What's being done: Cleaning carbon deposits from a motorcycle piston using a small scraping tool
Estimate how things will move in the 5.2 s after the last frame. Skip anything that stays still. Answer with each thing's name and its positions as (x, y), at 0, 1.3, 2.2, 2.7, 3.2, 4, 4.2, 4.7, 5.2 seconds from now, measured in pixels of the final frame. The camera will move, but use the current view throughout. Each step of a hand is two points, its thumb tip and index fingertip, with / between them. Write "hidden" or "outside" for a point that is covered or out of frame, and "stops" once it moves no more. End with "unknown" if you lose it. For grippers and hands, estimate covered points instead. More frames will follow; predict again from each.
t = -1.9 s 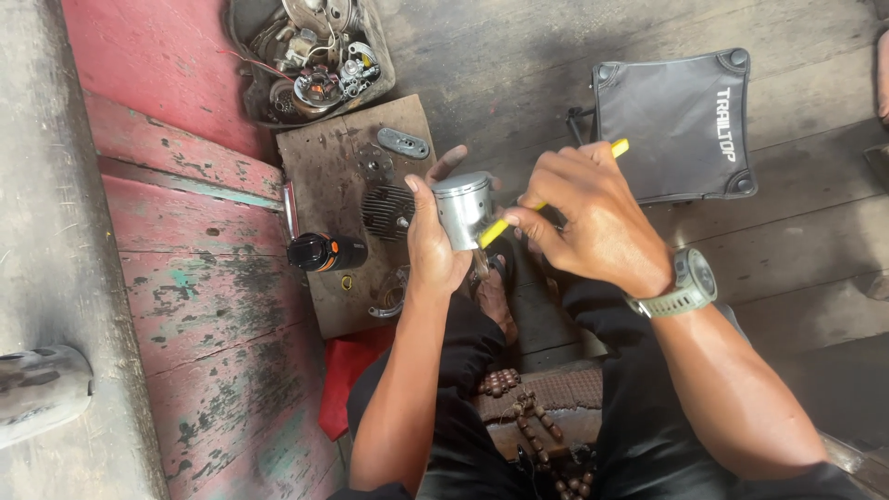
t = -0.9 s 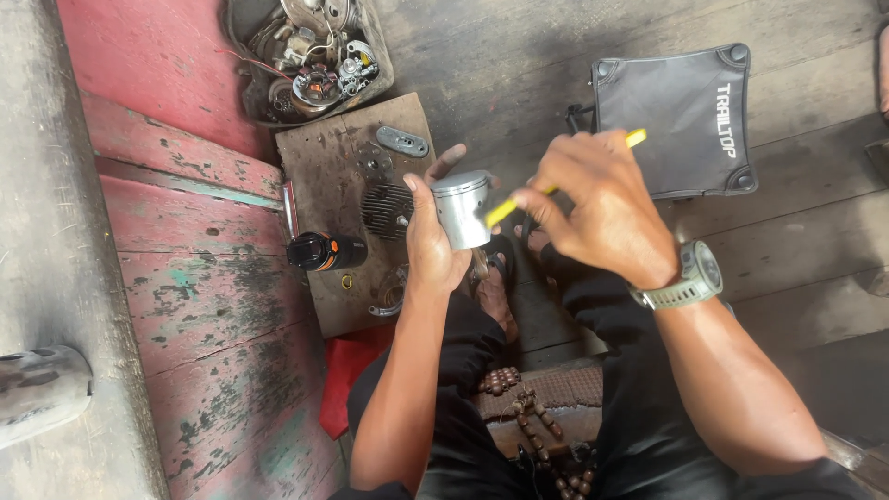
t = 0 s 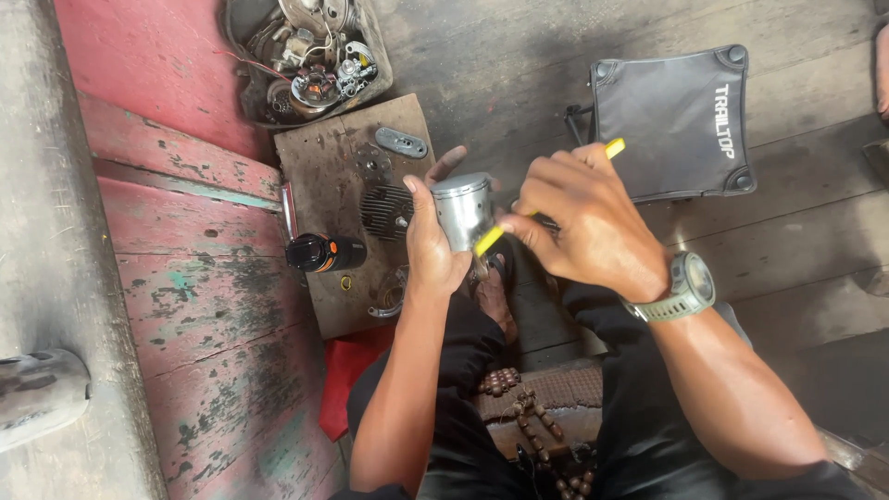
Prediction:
yellow-handled small brush: (549, 197) (554, 189) (557, 191) (565, 178) (554, 191) (566, 174) (552, 194) (565, 177) (554, 188)
right hand: (505, 218)/(531, 226) (508, 209)/(535, 221) (512, 210)/(539, 225) (521, 191)/(543, 206) (509, 211)/(537, 224) (520, 185)/(544, 203) (510, 212)/(537, 226) (521, 190)/(543, 206) (511, 205)/(539, 223)

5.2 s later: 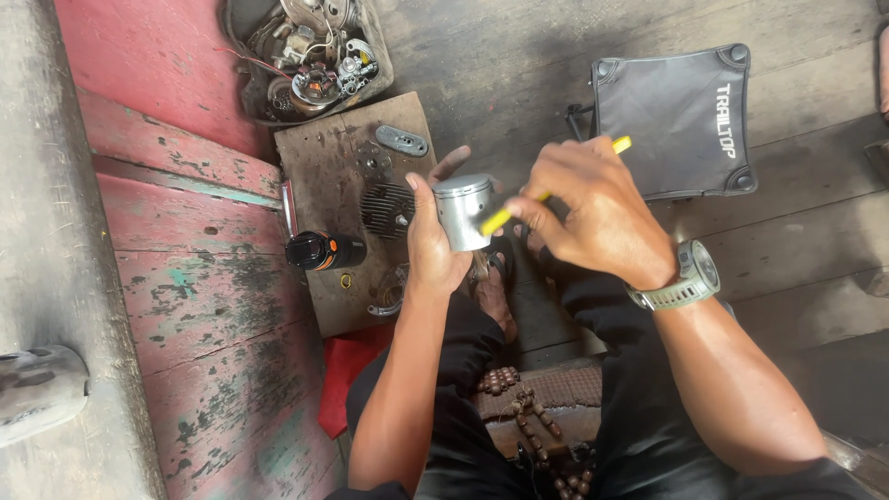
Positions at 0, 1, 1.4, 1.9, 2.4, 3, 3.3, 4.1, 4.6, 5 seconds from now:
yellow-handled small brush: (554, 186) (561, 177) (569, 176) (551, 186) (556, 187) (561, 183) (570, 171) (547, 195) (569, 170) (562, 178)
right hand: (510, 204)/(539, 221) (516, 190)/(541, 206) (523, 188)/(547, 203) (505, 205)/(534, 219) (509, 209)/(536, 219) (514, 201)/(541, 212) (522, 183)/(548, 200) (506, 213)/(529, 222) (523, 182)/(548, 198) (517, 193)/(544, 208)

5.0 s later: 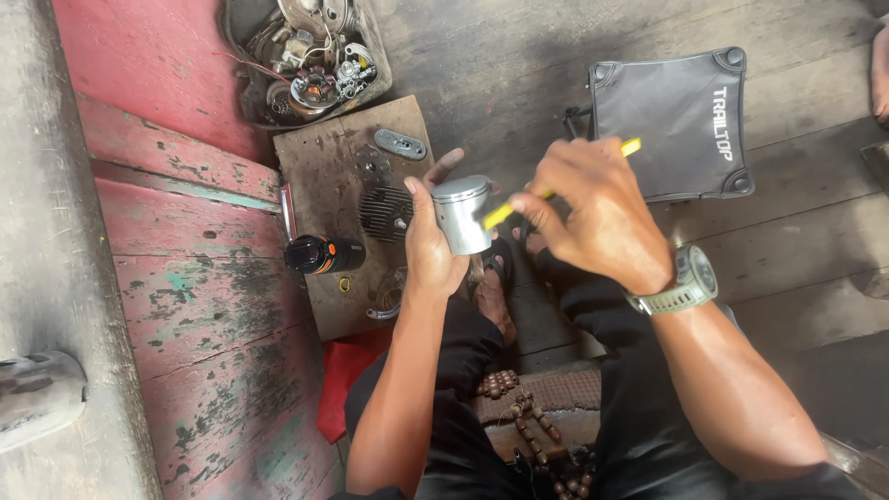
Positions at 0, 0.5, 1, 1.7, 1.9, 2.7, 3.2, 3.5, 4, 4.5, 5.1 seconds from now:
yellow-handled small brush: (560, 183) (550, 190) (556, 187) (550, 197) (562, 180) (546, 197) (561, 182) (566, 177) (548, 193) (560, 182) (563, 179)
right hand: (515, 198)/(541, 213) (509, 210)/(531, 221) (514, 206)/(537, 217) (509, 217)/(534, 229) (519, 196)/(541, 209) (504, 218)/(529, 226) (516, 199)/(539, 211) (523, 193)/(546, 206) (504, 215)/(531, 227) (513, 199)/(540, 212) (519, 195)/(541, 208)

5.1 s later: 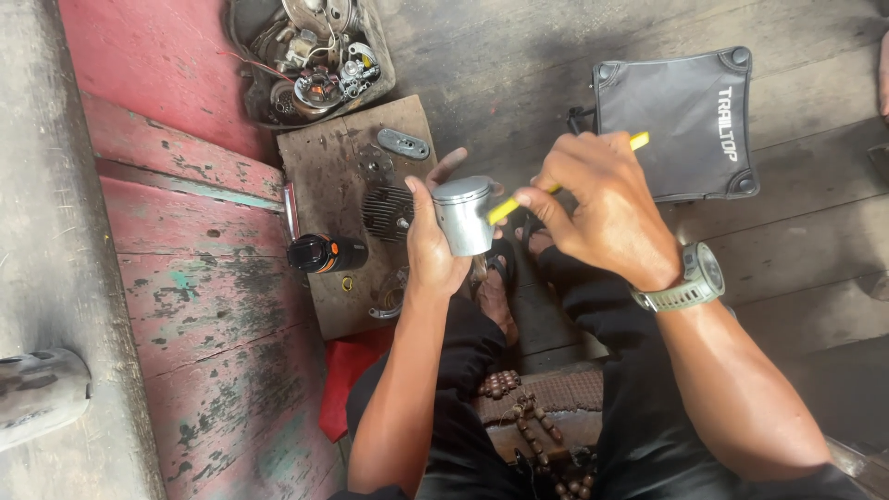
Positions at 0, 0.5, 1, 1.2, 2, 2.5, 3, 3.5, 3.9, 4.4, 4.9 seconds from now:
yellow-handled small brush: (567, 178) (548, 197) (558, 186) (562, 178) (558, 187) (560, 177) (559, 179) (577, 164) (577, 164) (567, 172) (574, 166)
left hand: (407, 181)/(463, 153) (409, 182)/(460, 154) (407, 181)/(463, 153) (407, 181)/(463, 152) (408, 185)/(457, 153) (402, 186)/(458, 151) (406, 188)/(456, 152) (416, 203)/(461, 149) (434, 219)/(462, 151) (438, 220)/(463, 150) (433, 215)/(465, 150)
right hand: (522, 194)/(544, 207) (505, 220)/(531, 225) (514, 204)/(539, 216) (515, 193)/(540, 207) (513, 209)/(538, 221) (517, 193)/(539, 206) (517, 195)/(540, 209) (536, 170)/(555, 183) (539, 168)/(558, 181) (529, 179)/(550, 191) (535, 170)/(555, 185)

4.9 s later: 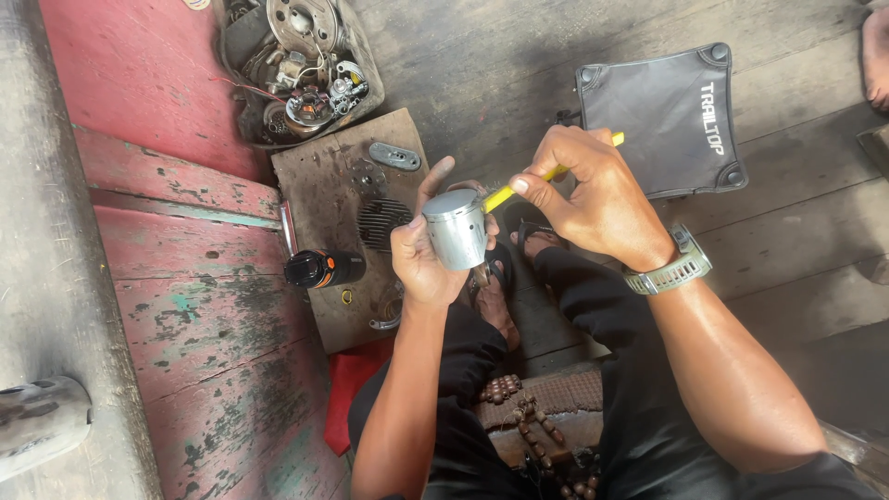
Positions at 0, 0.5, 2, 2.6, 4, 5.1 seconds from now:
silver metal piston: (456, 229) (457, 229) (454, 228) (454, 226) (465, 209) (466, 208)
yellow-handled small brush: (551, 172) (540, 183) (534, 189) (543, 179) (557, 166) (538, 184)
left hand: (420, 227)/(447, 161) (427, 225)/(450, 164) (429, 224)/(448, 167) (430, 223)/(447, 169) (445, 213)/(432, 165) (452, 213)/(431, 167)
right hand: (514, 178)/(535, 191) (503, 194)/(527, 202) (495, 201)/(523, 215) (502, 187)/(529, 203) (515, 172)/(536, 183) (495, 196)/(518, 209)

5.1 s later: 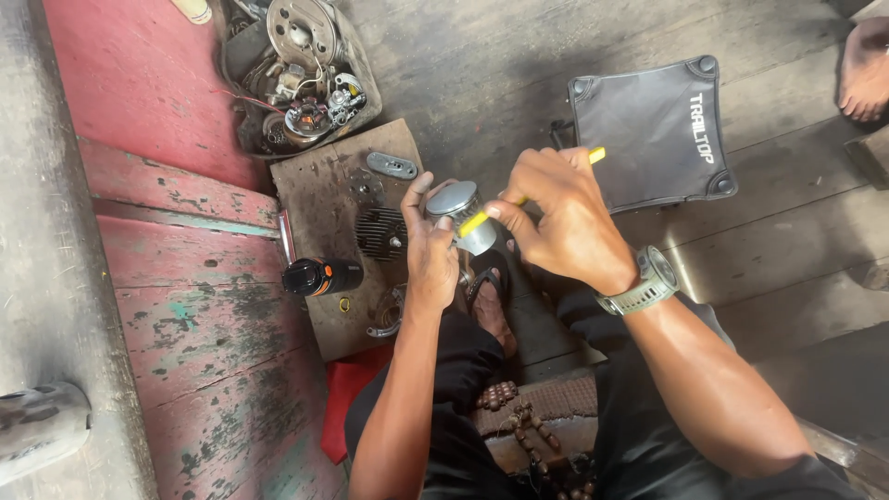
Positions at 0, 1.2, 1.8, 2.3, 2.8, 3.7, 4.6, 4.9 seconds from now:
silver metal piston: (461, 217) (453, 227) (455, 232) stops
yellow-handled small brush: (529, 193) (552, 166) (540, 179) (540, 179) (539, 180) (526, 199) (539, 182) (541, 190)
left hand: (447, 221)/(427, 177) (416, 224)/(431, 171) (424, 229)/(438, 175) (424, 229)/(439, 178) (427, 228)/(438, 179) stops
right hand: (489, 204)/(510, 217) (517, 165)/(537, 180) (504, 182)/(527, 195) (506, 183)/(531, 196) (503, 187)/(527, 201) (490, 207)/(514, 223) (500, 191)/(526, 207) (500, 198)/(526, 213)

